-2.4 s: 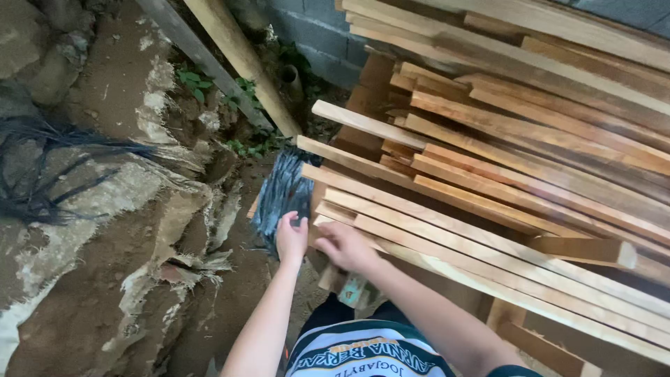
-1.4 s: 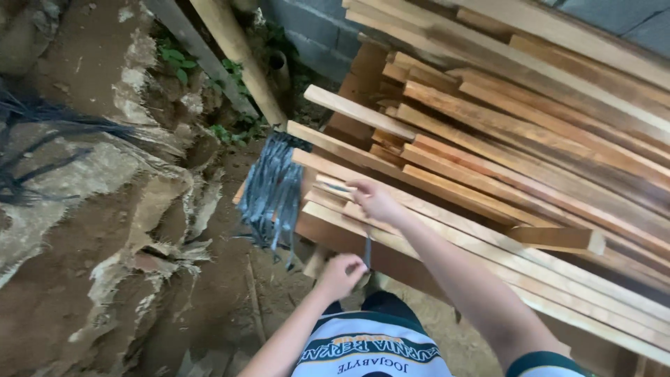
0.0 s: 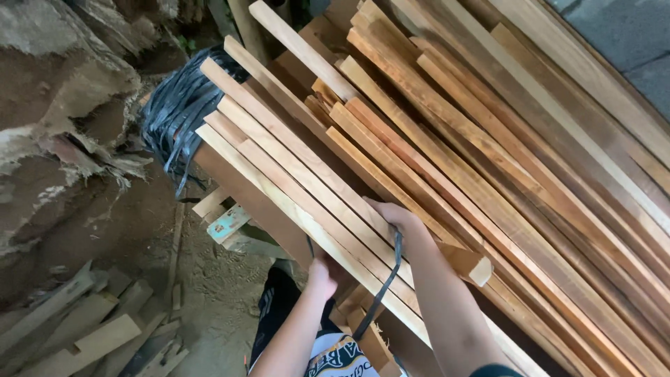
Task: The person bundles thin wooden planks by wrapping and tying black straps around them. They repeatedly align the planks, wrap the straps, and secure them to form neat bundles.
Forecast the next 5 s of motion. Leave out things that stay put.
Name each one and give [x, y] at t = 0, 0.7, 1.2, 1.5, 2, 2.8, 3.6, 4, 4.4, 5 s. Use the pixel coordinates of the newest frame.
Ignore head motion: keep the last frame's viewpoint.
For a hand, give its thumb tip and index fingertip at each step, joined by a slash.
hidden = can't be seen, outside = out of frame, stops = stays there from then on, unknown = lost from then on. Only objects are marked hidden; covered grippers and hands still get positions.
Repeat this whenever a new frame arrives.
black plastic strap: [396, 267] [392, 288] [338, 277] [343, 307] [374, 276] [376, 261] [390, 253] [387, 266] [398, 251] [394, 253]
left hand: [326, 248]/[329, 250] [325, 258]/[340, 254] [340, 284]/[337, 288] [341, 307]/[349, 302] [369, 288]/[371, 288] [413, 244]/[405, 245] [385, 271]/[379, 268] [375, 308]/[377, 303] [413, 253]/[407, 251] [409, 245]/[403, 236]
right hand: [358, 198]/[369, 211] [390, 216]/[388, 214] [388, 223]/[383, 222] [396, 223]/[391, 223] [394, 250]/[393, 239] [385, 257]/[388, 251] [398, 244]/[398, 243] [406, 243]/[406, 237] [397, 246]/[397, 242] [405, 235]/[401, 240]

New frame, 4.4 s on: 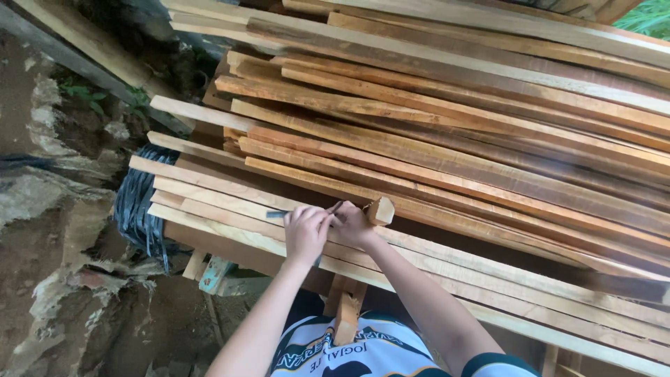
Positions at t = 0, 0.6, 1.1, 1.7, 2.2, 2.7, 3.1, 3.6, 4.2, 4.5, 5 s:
left hand: [333, 216]/[331, 218] [330, 212]/[329, 208] [330, 213]/[330, 214] [332, 214]/[329, 213] [329, 215]/[328, 213] [333, 210]/[331, 212] [332, 205]/[332, 209] [334, 206]/[329, 223] [324, 220]/[323, 236] [324, 223]/[325, 238] [319, 217]/[326, 225]
right hand: [330, 219]/[328, 215] [333, 206]/[333, 212] [336, 215]/[335, 206] [343, 217]/[341, 202] [337, 213]/[333, 210] [341, 215]/[341, 215] [339, 215]/[334, 208] [338, 200]/[337, 203] [338, 200]/[340, 207] [336, 198]/[339, 195] [335, 194]/[338, 200]

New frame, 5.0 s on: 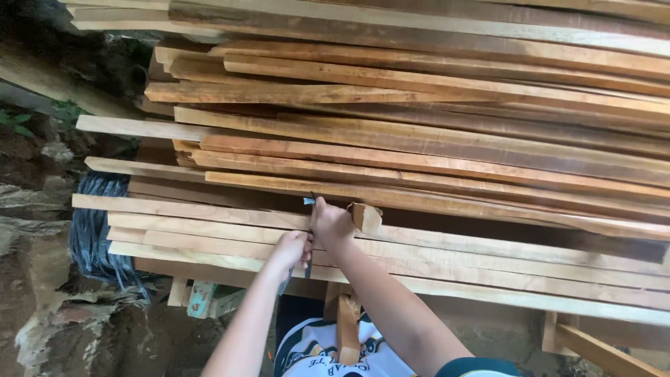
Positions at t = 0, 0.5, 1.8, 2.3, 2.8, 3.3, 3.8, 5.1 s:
black plastic strap: [310, 243] [312, 228] [315, 240] [315, 235] [318, 235] [316, 236] [314, 248] [316, 240]
left hand: [304, 233]/[313, 240] [312, 234]/[316, 250] [310, 223]/[310, 232] [315, 240]/[311, 266] [312, 242]/[309, 269] [311, 246]/[308, 271] [294, 244]/[302, 252] [311, 206]/[317, 215]
right hand: [316, 207]/[320, 212] [318, 200]/[319, 210] [328, 208]/[329, 214] [327, 202]/[324, 211] [324, 214]/[328, 217] [326, 211]/[320, 209] [314, 247]/[313, 244] [313, 246]/[323, 252]

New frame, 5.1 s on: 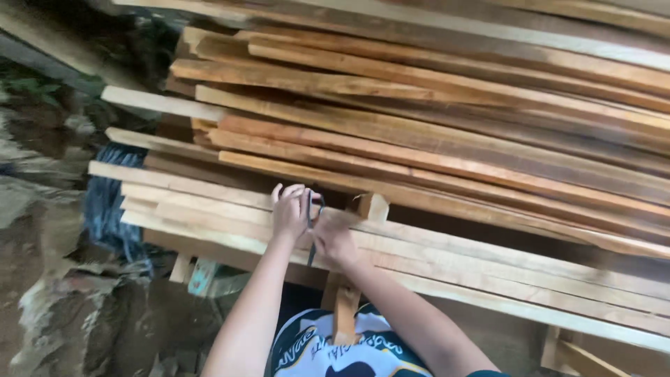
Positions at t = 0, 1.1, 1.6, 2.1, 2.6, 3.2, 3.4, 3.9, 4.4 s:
black plastic strap: [312, 225] [308, 212] [311, 224] [312, 219] [309, 213] [313, 224] [312, 228] [310, 215] [309, 203]
left hand: [309, 190]/[315, 201] [309, 215]/[310, 228] [299, 189]/[302, 204] [292, 190]/[299, 203] [307, 221]/[311, 238] [314, 227]/[296, 210] [309, 237]/[304, 215] [304, 198]/[310, 207] [298, 178]/[300, 189]
right hand: [308, 230]/[317, 237] [313, 195]/[314, 200] [314, 189]/[317, 196] [326, 193]/[324, 203] [323, 202]/[330, 206] [323, 192]/[326, 201] [323, 191]/[325, 199] [324, 190]/[326, 197] [316, 184]/[318, 190]

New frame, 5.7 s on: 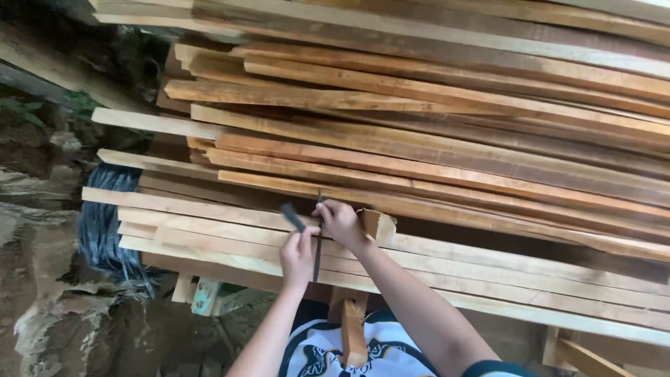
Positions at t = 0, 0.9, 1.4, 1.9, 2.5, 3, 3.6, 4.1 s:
left hand: [308, 230]/[320, 234] [318, 222]/[322, 212] [310, 223]/[313, 217] [316, 224]/[315, 223] [313, 227]/[313, 224] [312, 221]/[312, 220] [310, 216]/[309, 214] [311, 217]/[309, 213]
right hand: [317, 207]/[316, 214] [320, 217]/[320, 227] [323, 214]/[320, 220] [323, 213]/[323, 215] [324, 228]/[324, 226] [321, 229]/[326, 222] [341, 248]/[344, 254] [323, 237]/[327, 220]

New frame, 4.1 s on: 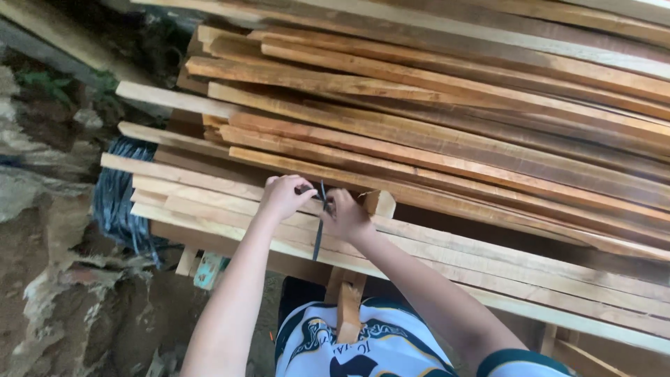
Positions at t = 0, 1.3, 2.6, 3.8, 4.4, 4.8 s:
black plastic strap: [320, 220] [318, 217] [302, 223] stops
black plastic strap: hidden hidden hidden [128, 201] [126, 208] [192, 194]
left hand: [312, 194]/[311, 191] [290, 230]/[246, 241] [268, 253]/[228, 240] [129, 218]/[134, 209] [129, 215]/[132, 218] [128, 238]/[118, 232]
right hand: [322, 215]/[327, 198] [306, 214]/[326, 206] [292, 220]/[300, 198] [110, 201]/[144, 192] [122, 212]/[116, 214] [198, 215]/[202, 212]

